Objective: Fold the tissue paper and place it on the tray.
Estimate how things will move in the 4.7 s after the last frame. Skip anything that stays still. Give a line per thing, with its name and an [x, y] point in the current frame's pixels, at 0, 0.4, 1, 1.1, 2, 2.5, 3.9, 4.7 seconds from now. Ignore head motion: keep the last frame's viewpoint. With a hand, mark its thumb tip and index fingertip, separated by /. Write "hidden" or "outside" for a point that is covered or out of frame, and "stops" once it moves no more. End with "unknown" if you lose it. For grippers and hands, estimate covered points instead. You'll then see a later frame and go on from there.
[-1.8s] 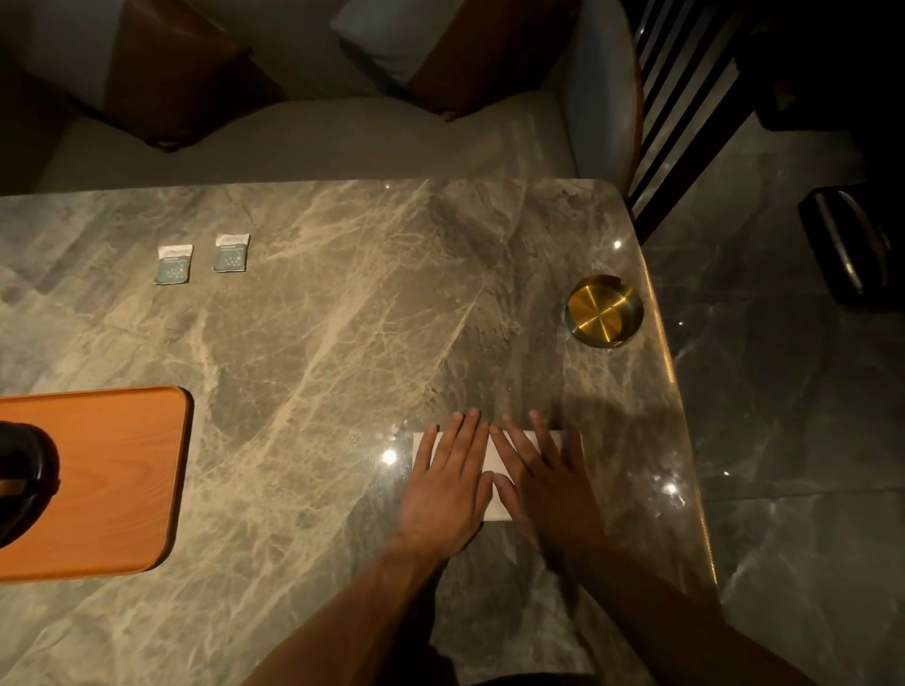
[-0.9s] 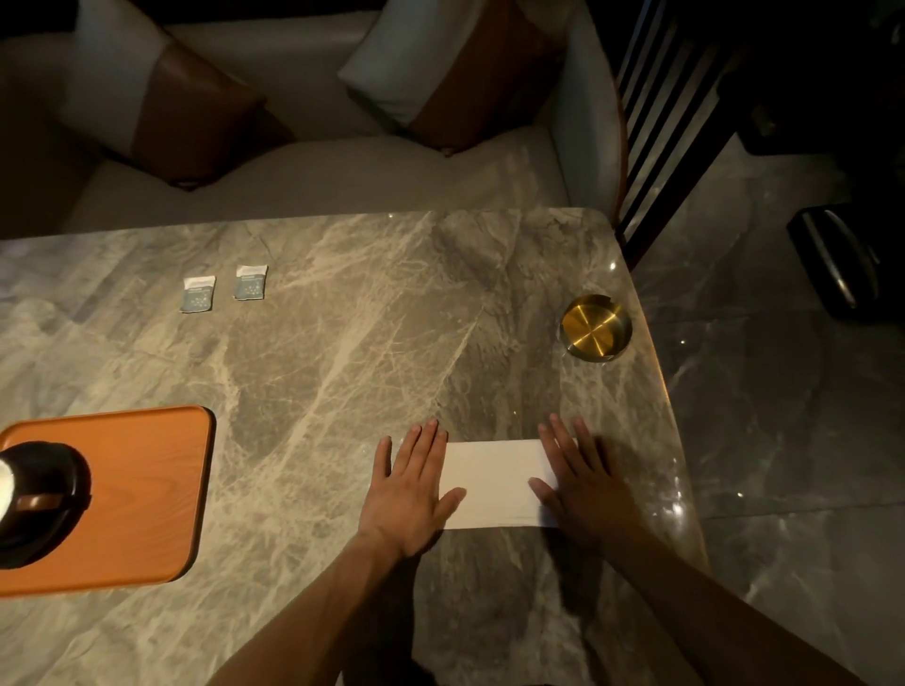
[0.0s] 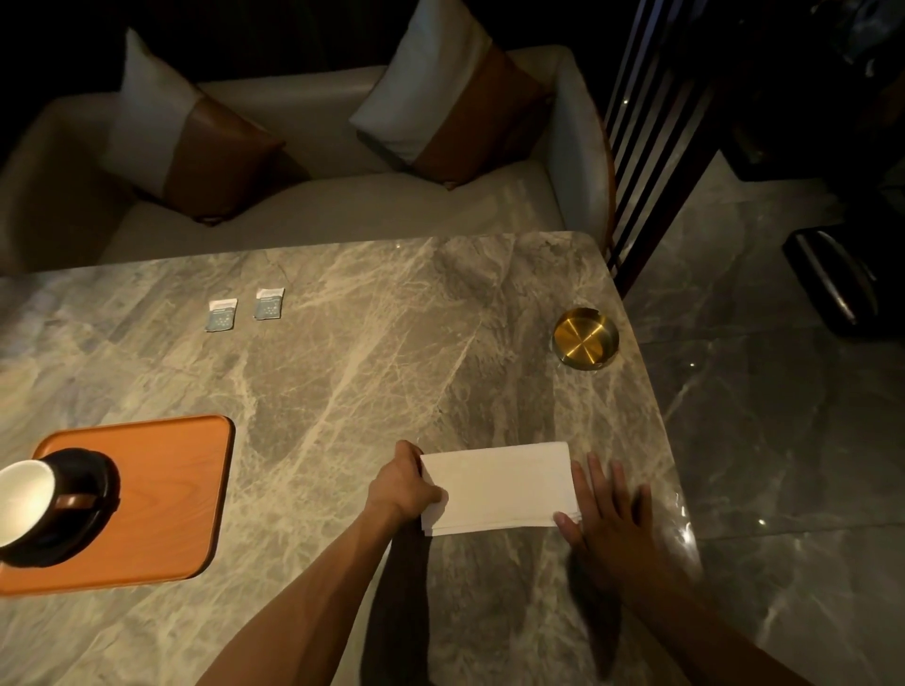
white tissue paper: [499, 488] [463, 495] [460, 493] [463, 494] [479, 493] [480, 493] [481, 499] [480, 502]
left hand: [440, 492]/[420, 466] [400, 488]/[398, 480] [410, 482]/[404, 474] [417, 481]/[410, 472] [517, 487]/[508, 479] [507, 492]/[510, 477] [475, 514]/[459, 466] [475, 507]/[424, 465]
right hand: [559, 517]/[582, 461] [523, 535]/[544, 482] [510, 551]/[521, 488] [510, 552]/[519, 490] [512, 547]/[518, 497] [523, 537]/[524, 494] [486, 508]/[493, 456] [478, 511]/[479, 455]

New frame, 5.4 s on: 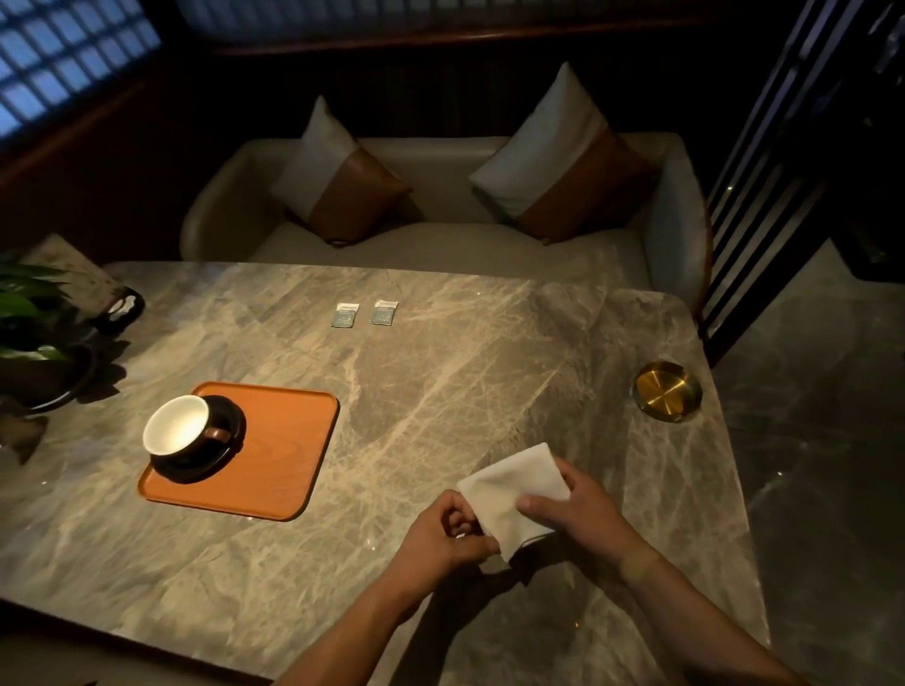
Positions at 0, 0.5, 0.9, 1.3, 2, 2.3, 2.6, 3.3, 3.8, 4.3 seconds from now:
white tissue paper: [513, 498] [368, 470] [258, 453] [243, 456] [267, 466] [269, 465] [272, 466] [266, 468] [263, 477] [265, 480]
left hand: [495, 548]/[474, 515] [353, 490]/[364, 455] [247, 465]/[258, 437] [229, 464]/[232, 442] [255, 495]/[264, 454] [254, 492]/[264, 452] [253, 493]/[264, 450] [250, 493]/[260, 473] [244, 504]/[255, 482] [240, 518]/[252, 486]
right hand: [513, 500]/[518, 469] [390, 470]/[409, 437] [294, 466]/[308, 428] [271, 466]/[295, 433] [286, 490]/[320, 444] [289, 491]/[322, 446] [289, 497]/[319, 452] [290, 504]/[293, 472] [278, 542]/[286, 505] [276, 553]/[286, 512]

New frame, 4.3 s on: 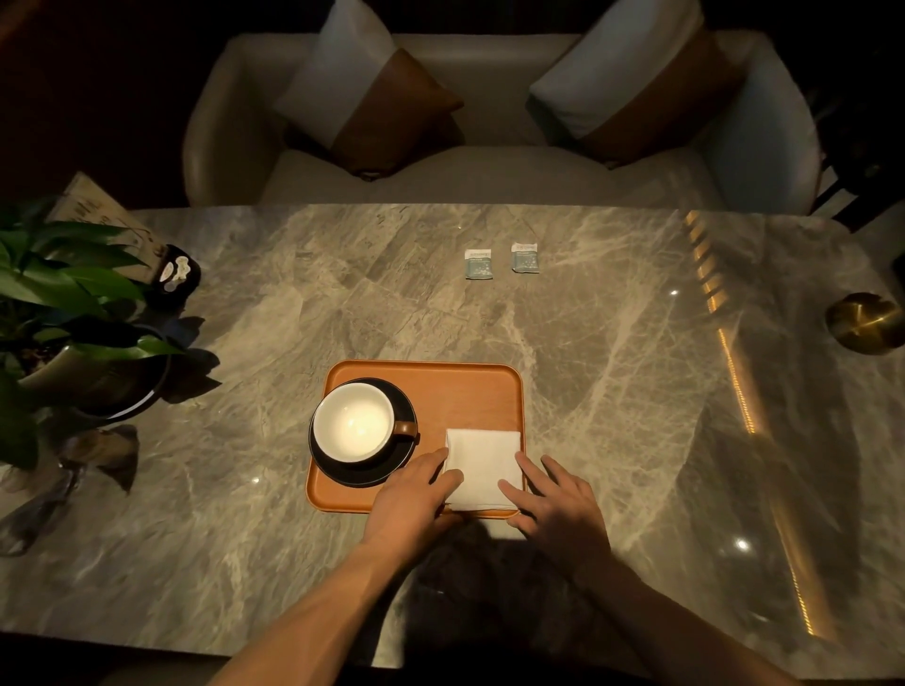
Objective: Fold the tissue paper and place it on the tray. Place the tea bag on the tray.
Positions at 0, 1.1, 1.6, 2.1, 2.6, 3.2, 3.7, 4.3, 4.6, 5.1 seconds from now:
small tea bag packet: [478, 265] [478, 265] [478, 265] [478, 265] [478, 265] [478, 265] [480, 267] [480, 268] [479, 265] [462, 307]
small tea bag packet: [525, 259] [525, 259] [525, 259] [525, 259] [525, 259] [525, 259] [523, 258] [528, 259] [540, 266] [515, 321]
left hand: [456, 514]/[456, 477] [467, 501]/[459, 476] [480, 476]/[467, 427] [488, 475]/[473, 432] [473, 334]/[467, 321] [466, 264]/[458, 245] [478, 267]/[472, 245] [474, 261]/[470, 257] [470, 261]/[465, 265] [456, 305]/[455, 304]
right hand: [515, 546]/[508, 500] [510, 515]/[513, 495] [496, 483]/[510, 435] [506, 475]/[511, 444] [544, 336]/[541, 331] [533, 252]/[535, 237] [521, 257]/[525, 235] [531, 262]/[534, 244] [542, 259]/[542, 256] [517, 321]/[520, 317]

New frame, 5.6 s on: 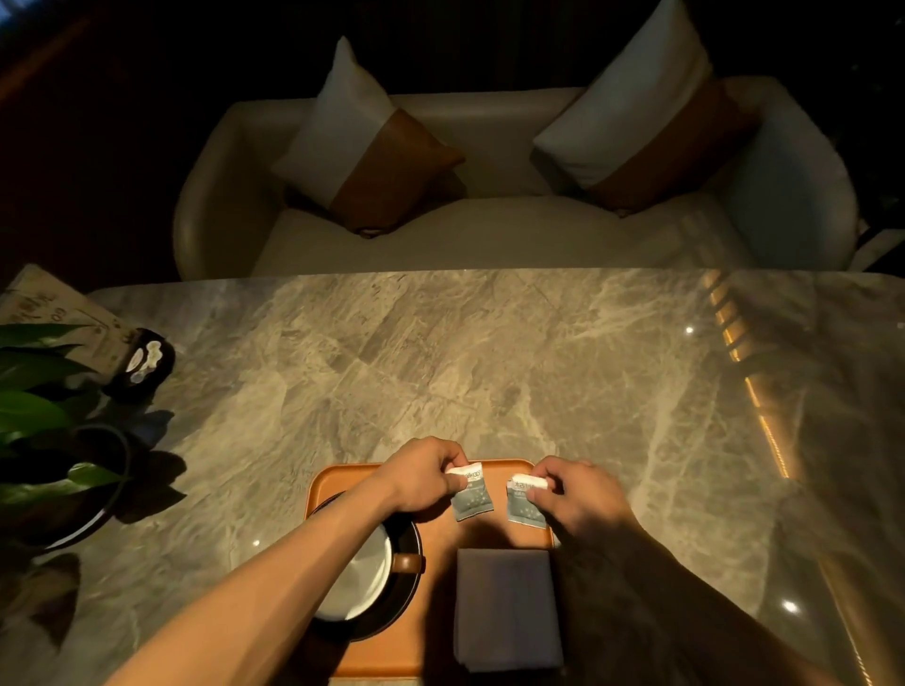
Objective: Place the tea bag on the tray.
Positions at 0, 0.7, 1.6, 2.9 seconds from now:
left hand: [466, 481]/[465, 476] [481, 488]/[470, 466] [478, 507]/[472, 478] [472, 505]/[467, 477]
right hand: [526, 484]/[528, 475] [515, 508]/[523, 476] [510, 522]/[528, 481] [514, 501]/[520, 461]

